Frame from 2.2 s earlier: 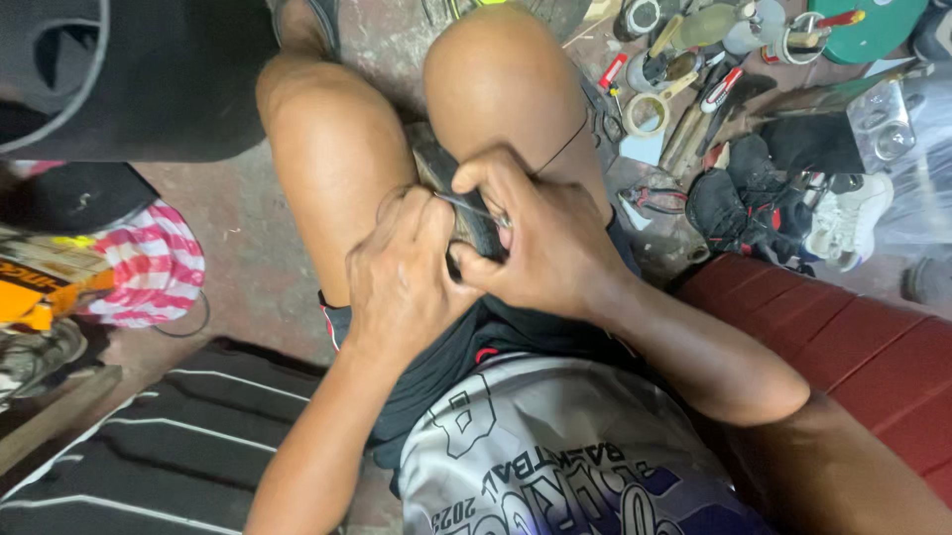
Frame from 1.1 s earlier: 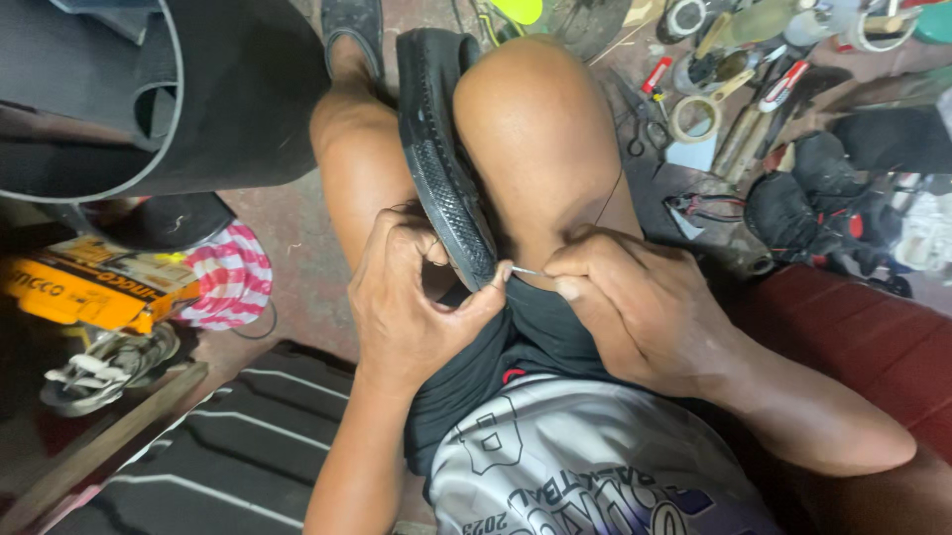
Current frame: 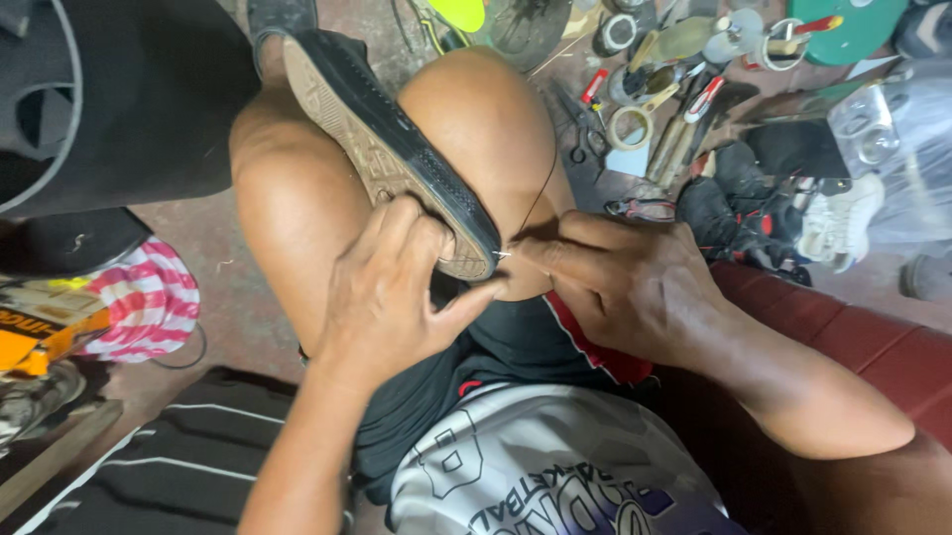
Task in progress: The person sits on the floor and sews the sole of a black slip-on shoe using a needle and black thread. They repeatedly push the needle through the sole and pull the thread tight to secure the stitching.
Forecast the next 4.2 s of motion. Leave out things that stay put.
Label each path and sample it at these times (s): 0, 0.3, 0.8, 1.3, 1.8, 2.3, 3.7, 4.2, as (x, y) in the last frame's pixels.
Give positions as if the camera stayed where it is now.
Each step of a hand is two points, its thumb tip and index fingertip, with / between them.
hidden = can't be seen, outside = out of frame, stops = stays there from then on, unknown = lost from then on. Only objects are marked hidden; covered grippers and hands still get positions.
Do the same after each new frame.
black slip-on shoe: (394, 149) (391, 142) (381, 146) (375, 149) (338, 159) (368, 164) (406, 181) (428, 159)
sewing awl needle: (513, 254) (513, 247) (518, 251) (556, 239) (570, 220) (548, 242) (489, 271) (618, 158)
black thread: (541, 190) (541, 190) (541, 190) (541, 190) (256, 293) (285, 289) (437, 283) (509, 214)
left hand: (495, 286)/(440, 247) (496, 279)/(449, 234) (493, 279)/(444, 234) (479, 278)/(428, 251) (418, 274)/(401, 249) (447, 263)/(433, 251) (463, 281)/(447, 275) (502, 222)/(467, 205)
right hand: (555, 267)/(517, 244) (565, 253)/(527, 240) (537, 246)/(518, 240) (530, 243)/(529, 238) (551, 224)/(551, 223) (529, 246)/(522, 237) (518, 261)/(501, 261) (625, 182)/(657, 183)

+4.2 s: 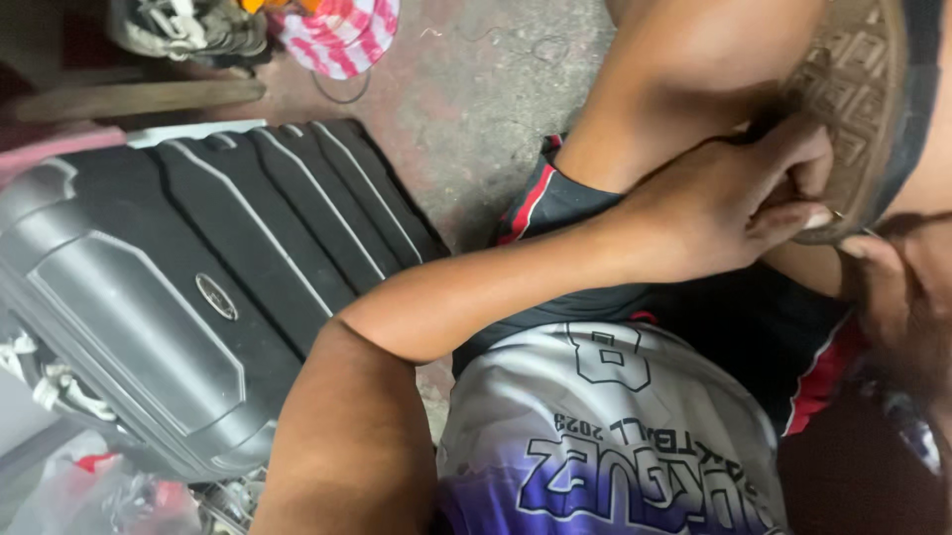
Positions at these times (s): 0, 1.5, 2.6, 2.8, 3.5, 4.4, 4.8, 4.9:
black slip-on shoe: (870, 104) (846, 89) (840, 73) (855, 75) (798, 95) (777, 104) (797, 106) (788, 103)
sewing awl needle: (863, 230) (764, 315) hidden hidden (815, 271) (805, 265) (802, 276) (790, 268)
black thread: (830, 214) (737, 280) (737, 252) (797, 244) (768, 237) (774, 238) (680, 179) (633, 181)
left hand: (810, 217)/(797, 177) (733, 258)/(799, 212) (780, 311)/(903, 162) (800, 301)/(902, 139) (758, 214)/(763, 195) (718, 223)/(716, 225) (622, 173)/(553, 190) (570, 146)/(509, 166)
right hand: (850, 256)/(881, 277) (739, 310)/(751, 299) outside (817, 318)/(836, 272) (724, 268)/(811, 206) (727, 256)/(798, 198) stops

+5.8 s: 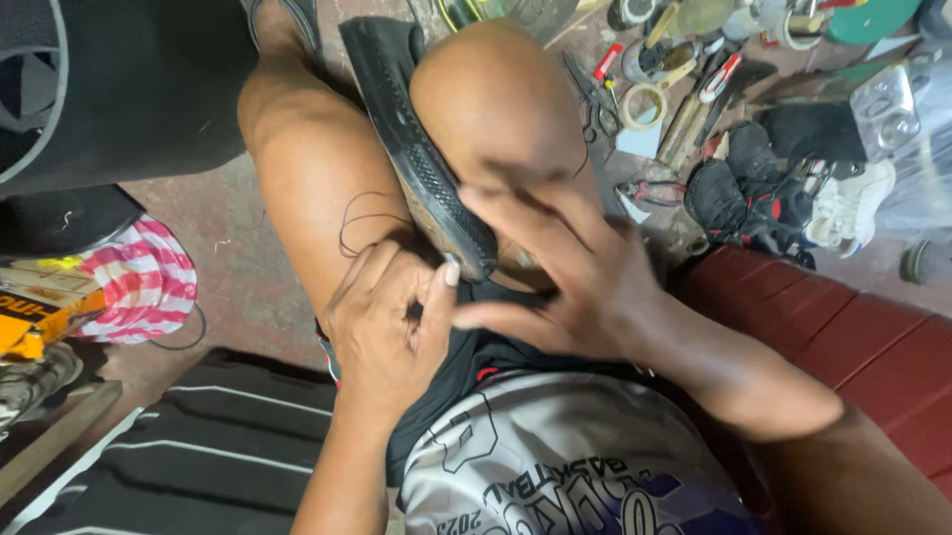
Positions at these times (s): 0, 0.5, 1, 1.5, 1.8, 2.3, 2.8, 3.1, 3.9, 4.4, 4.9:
sewing awl needle: (521, 259) (519, 222) hidden hidden hidden (502, 260) (495, 256) (501, 254) (496, 250) (494, 250) (527, 242)
black thread: (357, 223) (441, 267) (481, 278) (482, 285) (373, 274) (553, 171) (553, 171) (553, 171) (553, 171) (553, 171) (314, 258)
left hand: (452, 266)/(424, 294) (399, 274)/(407, 287) (472, 269)/(434, 272) (460, 287)/(429, 288) (273, 257)/(257, 268) (499, 277)/(439, 256) (500, 278)/(445, 252) (492, 283)/(439, 255) (488, 277)/(437, 245) (484, 280)/(435, 243) (474, 283)/(418, 245)
right hand: (467, 325)/(478, 192) (485, 283)/(502, 202) (548, 235)/(540, 266) (531, 222)/(525, 247) (647, 178)/(618, 182) (545, 270)/(511, 242) (556, 275)/(511, 241) (562, 294)/(516, 242) (533, 254)/(514, 241) (514, 249)/(517, 244) (514, 250)/(512, 239)

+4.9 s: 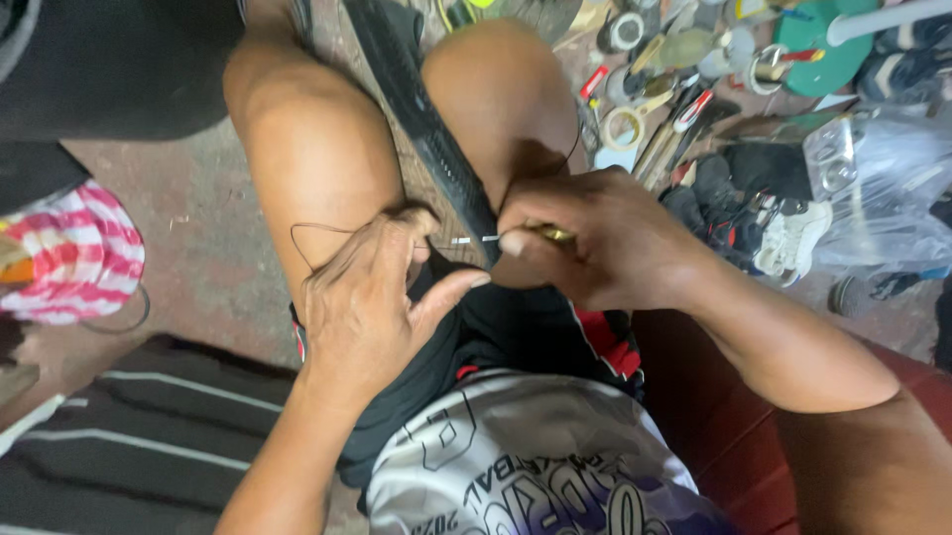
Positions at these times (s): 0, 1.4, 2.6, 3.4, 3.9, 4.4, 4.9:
sewing awl needle: (533, 235) (506, 231) (581, 234) (579, 251) (579, 247) (579, 242) (579, 237)
black thread: (320, 230) (471, 233) (525, 234) (522, 255) (508, 233) (548, 222) (500, 237)
left hand: (476, 272)/(425, 229) (465, 244)/(454, 233) (499, 268)/(431, 210) (469, 278)/(467, 230) (526, 290)/(476, 169) (524, 288)/(450, 157) (457, 286)/(430, 213)
right hand: (519, 242)/(519, 231) (533, 239)/(537, 228) (561, 241)/(641, 230) (545, 275)/(553, 260) (559, 224)/(558, 218) (713, 185)/(712, 184) (538, 272)/(525, 209)

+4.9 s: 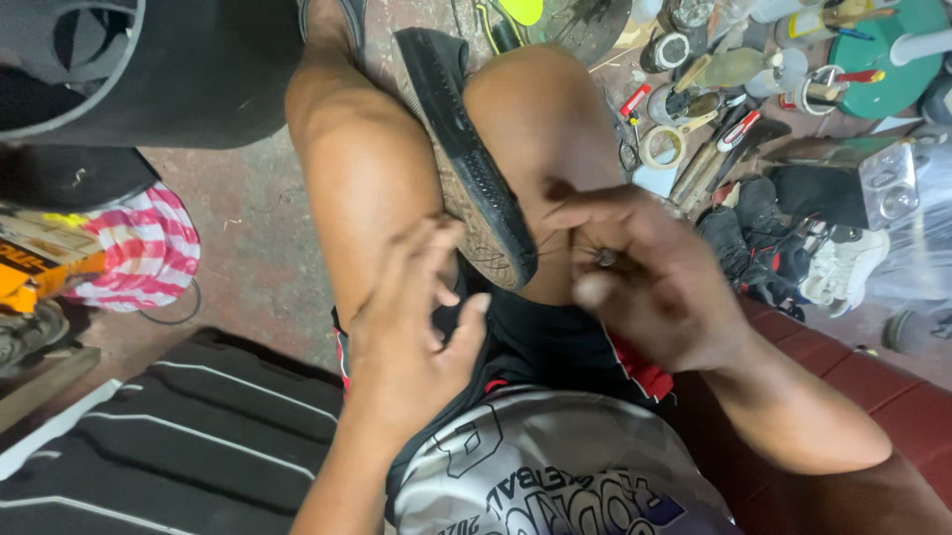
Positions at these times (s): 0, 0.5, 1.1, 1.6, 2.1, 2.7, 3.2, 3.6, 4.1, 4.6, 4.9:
sewing awl needle: (599, 256) (566, 255) (561, 262) (555, 262) (553, 259) (577, 264) (537, 257) (633, 242) (566, 269) (542, 265) (529, 263)
black thread: (521, 253) (488, 270) (439, 284) (479, 273) (391, 272) (358, 263) (395, 245) (564, 258) (507, 274) (437, 247) (615, 184)
left hand: (475, 298)/(453, 226) (462, 281)/(451, 270) (410, 311)/(410, 329) (483, 285)/(441, 290) (294, 281)/(268, 279) (487, 270)/(450, 310) (431, 283)/(444, 290) (503, 272)/(457, 282) (514, 285)/(452, 314) (422, 290)/(366, 270) (539, 284)/(478, 258)
right hand: (557, 288)/(546, 226) (510, 289)/(514, 234) (506, 290)/(509, 237) (506, 285)/(507, 235) (504, 280)/(511, 237) (530, 338)/(546, 200) (512, 301)/(510, 213) (595, 255)/(602, 269) (516, 258)/(535, 272) (676, 215)/(626, 213) (572, 279)/(546, 256)

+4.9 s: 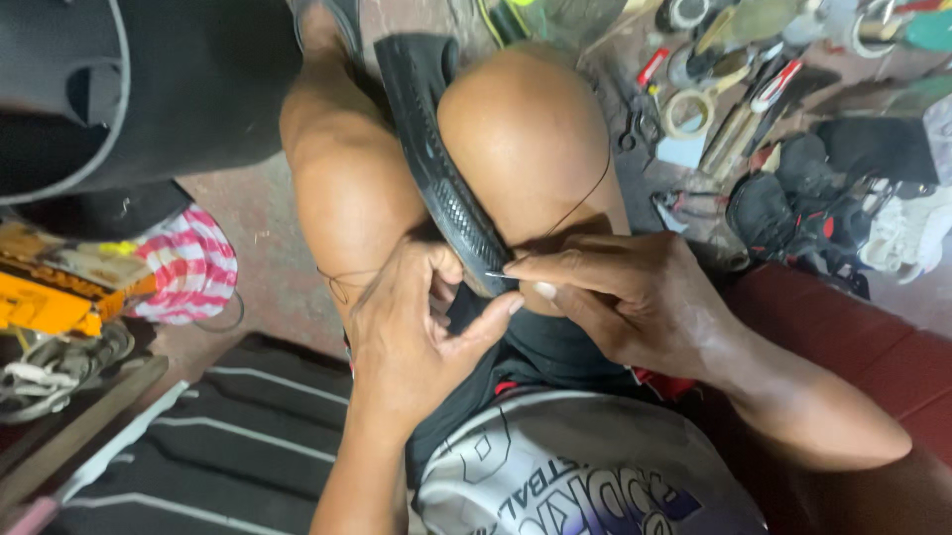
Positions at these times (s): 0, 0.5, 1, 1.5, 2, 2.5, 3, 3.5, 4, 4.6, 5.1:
black slip-on shoe: (439, 166) (436, 155) (424, 162) (429, 167) (412, 180) (402, 184) (424, 167) (432, 165) (425, 178) (407, 179) (383, 193)
sewing awl needle: (506, 275) (507, 273) (509, 270) (510, 264) (559, 236) (555, 235) (504, 250) (506, 248) (515, 244) (581, 230) (617, 254)
black thread: (580, 201) (580, 201) (580, 201) (580, 201) (305, 293) (315, 288) (330, 282) (342, 274) (351, 275) (517, 231) (562, 232)
left hand: (519, 294)/(451, 274) (519, 295)/(453, 271) (500, 298)/(449, 249) (504, 293)/(452, 247) (481, 292)/(432, 269) (417, 267)/(428, 246) (457, 257)/(447, 247) (471, 256)/(454, 243) (471, 259)/(453, 246) (509, 280)/(425, 226) (496, 315)/(441, 263)
right hand: (552, 288)/(521, 266) (560, 288)/(523, 260) (554, 282)/(523, 265) (536, 266)/(524, 261) (545, 245)/(540, 237) (545, 244)/(539, 234) (542, 260)/(525, 246) (542, 254)/(523, 243) (516, 255)/(558, 238) (566, 228)/(641, 226) (589, 254)/(663, 250)

